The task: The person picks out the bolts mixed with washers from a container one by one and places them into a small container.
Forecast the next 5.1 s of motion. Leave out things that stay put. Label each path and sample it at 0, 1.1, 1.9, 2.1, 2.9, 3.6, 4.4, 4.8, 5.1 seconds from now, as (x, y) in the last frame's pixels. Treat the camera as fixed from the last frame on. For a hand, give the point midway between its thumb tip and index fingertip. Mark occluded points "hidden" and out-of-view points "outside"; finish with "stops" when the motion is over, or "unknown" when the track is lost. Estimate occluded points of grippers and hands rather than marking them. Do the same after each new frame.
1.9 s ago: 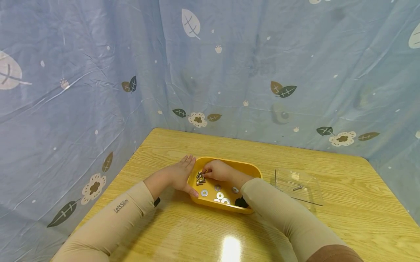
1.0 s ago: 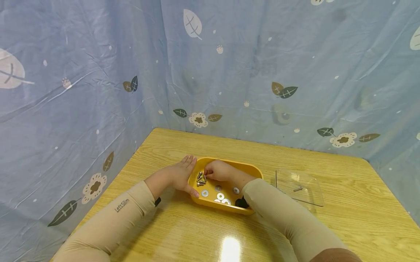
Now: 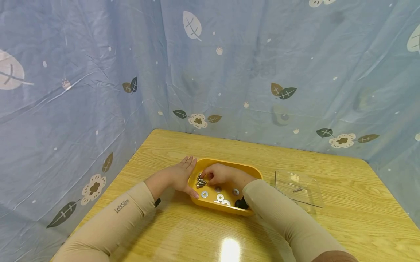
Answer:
silver bolt: (203, 176) (204, 176) (231, 156) (245, 153) (296, 165) (302, 181) (302, 180) (289, 199) (289, 199)
right hand: (205, 183) (207, 179) (233, 159) (246, 155) (298, 167) (305, 183) (305, 181) (302, 176) (294, 167)

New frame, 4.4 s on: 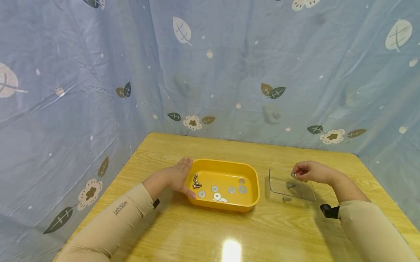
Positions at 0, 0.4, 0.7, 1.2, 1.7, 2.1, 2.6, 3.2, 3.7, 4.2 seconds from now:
silver bolt: (293, 175) (282, 194) (282, 194) hidden hidden hidden hidden hidden hidden hidden
right hand: (297, 176) (294, 172) (286, 164) (257, 152) (232, 145) (213, 149) (199, 161) (198, 175) (200, 179) (200, 184)

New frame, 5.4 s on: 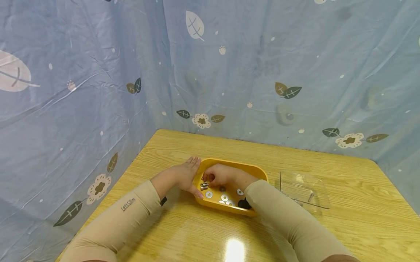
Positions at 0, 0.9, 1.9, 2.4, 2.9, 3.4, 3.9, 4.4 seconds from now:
silver bolt: hidden (204, 177) (204, 178) (204, 178) (204, 177) (205, 177) (222, 161) (258, 159)
right hand: (208, 185) (209, 183) (208, 183) (209, 183) (210, 185) (210, 180) (223, 164) (260, 163)

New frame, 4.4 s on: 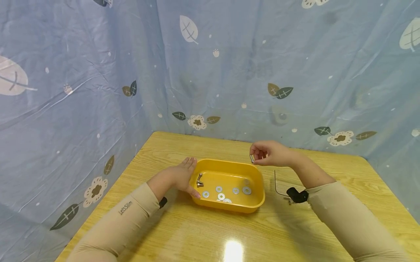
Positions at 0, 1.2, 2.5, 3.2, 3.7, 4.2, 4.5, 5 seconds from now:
silver bolt: (252, 158) (315, 173) (311, 191) (305, 195) hidden hidden hidden hidden
right hand: (254, 161) (318, 177) (315, 194) (311, 185) (293, 169) (260, 157) (237, 159) (209, 172)

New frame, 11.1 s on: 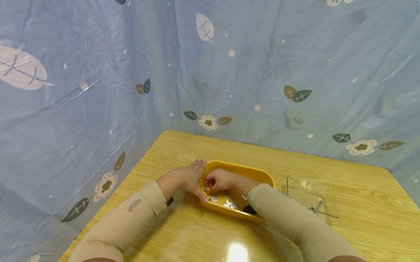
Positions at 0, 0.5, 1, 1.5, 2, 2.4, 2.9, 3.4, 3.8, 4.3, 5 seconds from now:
silver bolt: (205, 189) (210, 183) (223, 166) (256, 154) (297, 157) (319, 170) (328, 186) (320, 203) (320, 203) hidden hidden
right hand: (208, 192) (214, 185) (225, 170) (259, 159) (299, 162) (322, 174) (332, 190) (332, 197) (330, 191) (300, 170) (245, 167)

